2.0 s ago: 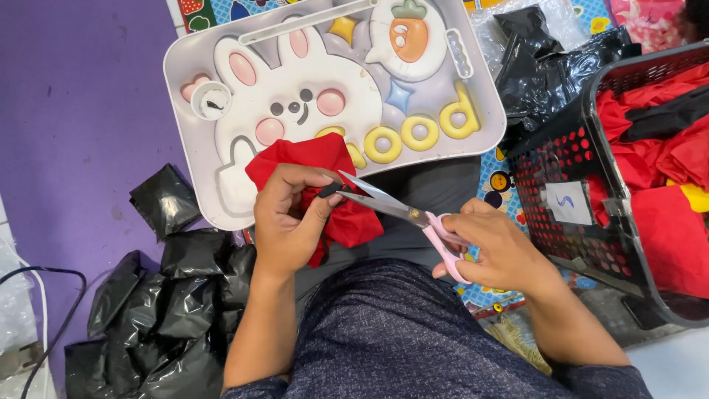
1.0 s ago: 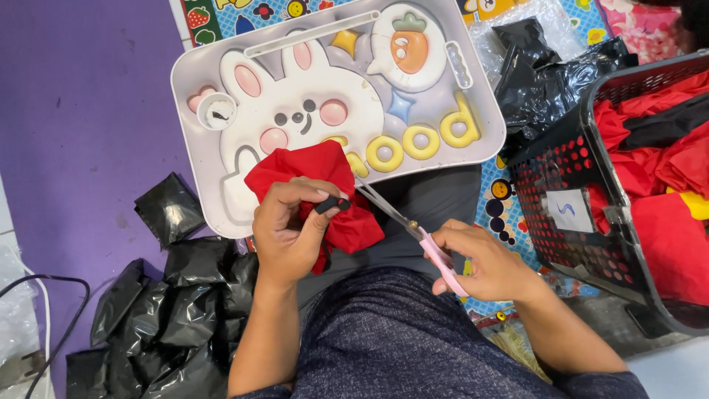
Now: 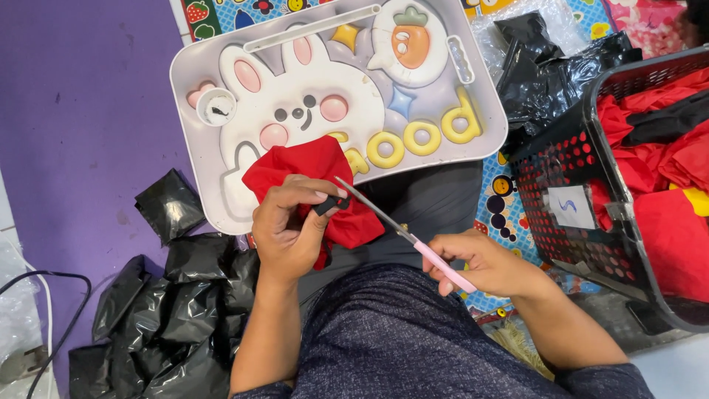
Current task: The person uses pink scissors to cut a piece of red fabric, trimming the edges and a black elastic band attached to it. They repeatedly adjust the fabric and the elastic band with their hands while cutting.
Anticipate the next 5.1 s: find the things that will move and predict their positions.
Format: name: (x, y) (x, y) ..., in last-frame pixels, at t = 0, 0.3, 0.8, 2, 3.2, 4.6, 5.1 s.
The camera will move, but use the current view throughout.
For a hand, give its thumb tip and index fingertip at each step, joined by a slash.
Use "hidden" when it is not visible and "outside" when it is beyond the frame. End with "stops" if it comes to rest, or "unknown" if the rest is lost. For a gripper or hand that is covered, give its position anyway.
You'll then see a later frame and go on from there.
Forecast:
pink-handled scissors: (410, 238) (414, 223) (411, 225) (414, 221) (403, 220) (419, 227) (436, 209)
red fabric cover with black elastic: (315, 184) (313, 184) (312, 183) (316, 186) (367, 232) (352, 224) (353, 223)
left hand: (334, 200)/(325, 201) (336, 199)/(325, 199) (333, 196)/(325, 194) (335, 203)/(323, 200) (320, 197)/(327, 182) (326, 211)/(332, 195) (325, 212)/(330, 195)
right hand: (434, 292)/(425, 273) (426, 276)/(440, 255) (436, 263)/(435, 248) (425, 284)/(428, 261) (426, 256)/(424, 245) (460, 255)/(455, 253) (463, 246)/(457, 236)

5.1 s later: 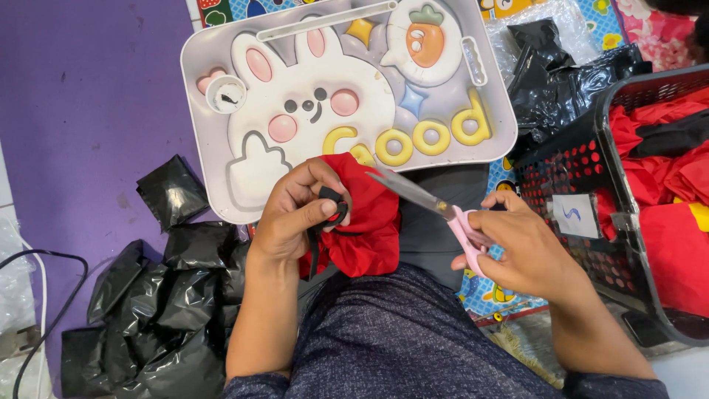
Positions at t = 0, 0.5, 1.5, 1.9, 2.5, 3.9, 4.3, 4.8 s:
pink-handled scissors: (443, 209) (419, 223) (413, 212) (435, 202) (423, 211) (480, 224) (475, 225) hidden
red fabric cover with black elastic: (360, 219) (364, 227) (372, 241) (376, 238) (371, 235) (255, 93) (308, 134) (313, 141)
left hand: (333, 206)/(339, 190) (329, 198)/(338, 183) (334, 209)/(350, 191) (338, 202)/(351, 189) (339, 204)/(351, 188) (50, 20)/outside (222, 77)/(188, 68) (254, 129)/(248, 126)
right hand: (468, 248)/(463, 237) (447, 258)/(441, 239) (437, 227)/(441, 217) (447, 232)/(450, 224) (447, 239)/(439, 232) (478, 238)/(483, 238) (478, 235)/(478, 237) (459, 167)/(465, 159)

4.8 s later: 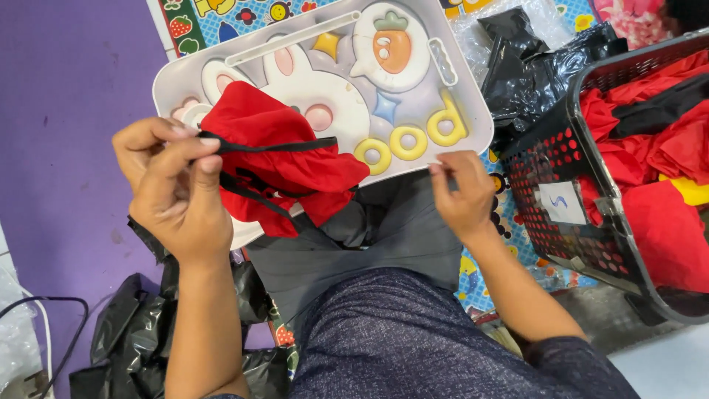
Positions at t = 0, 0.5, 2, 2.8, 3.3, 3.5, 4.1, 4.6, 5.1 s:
red fabric cover with black elastic: (279, 155) (307, 163) (329, 157) (352, 167) (338, 171) (343, 170) (349, 177) stops
left hand: (221, 150)/(216, 148) (246, 168)/(247, 168) (245, 146)/(236, 139) (318, 156)/(320, 152) (339, 168)/(335, 164) (343, 180)/(341, 175) (358, 182)/(353, 172) (356, 185)/(351, 174) (329, 185)/(328, 162)
right hand: (437, 165)/(441, 157) (375, 113)/(374, 119) (408, 108)/(414, 101) (437, 122)/(422, 95) (357, 168)/(358, 159) (366, 172)/(371, 173) (369, 168)/(369, 166) (373, 168)/(372, 168) (403, 147)/(393, 149)

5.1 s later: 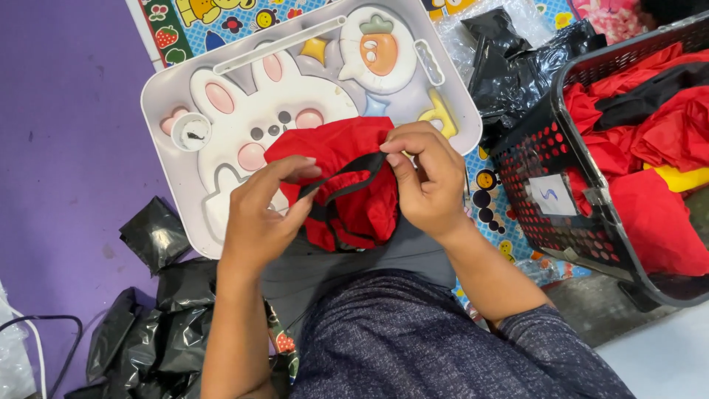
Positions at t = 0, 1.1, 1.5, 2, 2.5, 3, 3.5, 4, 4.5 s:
red fabric cover with black elastic: (338, 177) (316, 159) (302, 154) (307, 160) (312, 155) (313, 153) (322, 156) (325, 162) (320, 164)
left hand: (317, 186)/(316, 163) (298, 177)/(288, 154) (294, 157)/(287, 146) (277, 136)/(272, 138) (275, 152)/(274, 151) (256, 158)/(248, 158) (323, 163)/(313, 139) (303, 160)/(294, 160) (312, 165)/(294, 144)
right hand: (390, 145)/(380, 147) (339, 180)/(342, 179) (321, 172)/(326, 157) (311, 149)/(312, 136) (352, 150)/(352, 144) (358, 147)/(360, 144) (345, 160)/(350, 160) stops

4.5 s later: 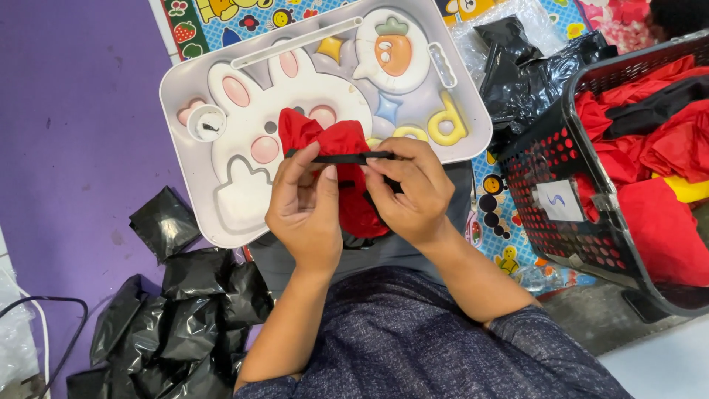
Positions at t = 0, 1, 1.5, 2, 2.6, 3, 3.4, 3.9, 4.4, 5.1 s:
red fabric cover with black elastic: (340, 164) (332, 159) (320, 158) (315, 165) (356, 174) (360, 165) (359, 167) (357, 172) (348, 172) (334, 165)
left hand: (332, 165)/(315, 144) (326, 175)/(286, 158) (261, 180)/(236, 173) (201, 195)/(198, 185) (333, 177)/(293, 131) (360, 168)/(344, 144) (348, 169)/(333, 156) (346, 171)/(339, 158) (353, 168)/(337, 150) (314, 155)/(312, 149)
right hand: (365, 158)/(368, 159) (399, 164)/(409, 171) (427, 149)/(440, 160) (443, 153)/(458, 162) (406, 157)/(415, 165) (377, 182)/(388, 180) (389, 170)/(393, 164) (385, 172)/(389, 168) (379, 166)/(365, 153) (402, 151)/(404, 151)

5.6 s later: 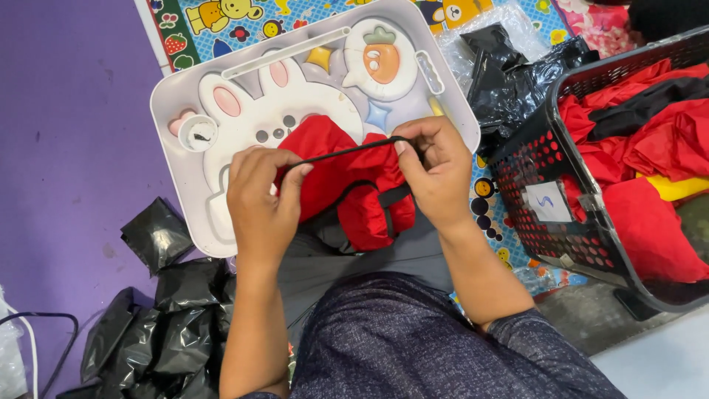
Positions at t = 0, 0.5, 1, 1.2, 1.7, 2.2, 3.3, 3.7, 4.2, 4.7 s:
red fabric cover with black elastic: (346, 177) (334, 200) (336, 163) (318, 134) (306, 147) (312, 152) (349, 191) (356, 196) (367, 201) (365, 191)
left hand: (309, 158)/(301, 164) (275, 171)/(282, 179) (249, 148)/(246, 151) (173, 123)/(179, 118) (158, 175)/(156, 188) (179, 178)/(176, 202) (312, 174)/(312, 174) (334, 171)/(332, 170) (329, 164)/(340, 159) (295, 166)/(296, 184)
right hand: (401, 142)/(400, 139) (414, 122)/(411, 119) (419, 88)/(421, 86) (407, 50)/(410, 38) (410, 101)/(411, 111) (418, 116)/(418, 126) (371, 162)/(371, 159) (344, 175)/(339, 162) (371, 156)/(371, 156) (420, 135)/(416, 143)

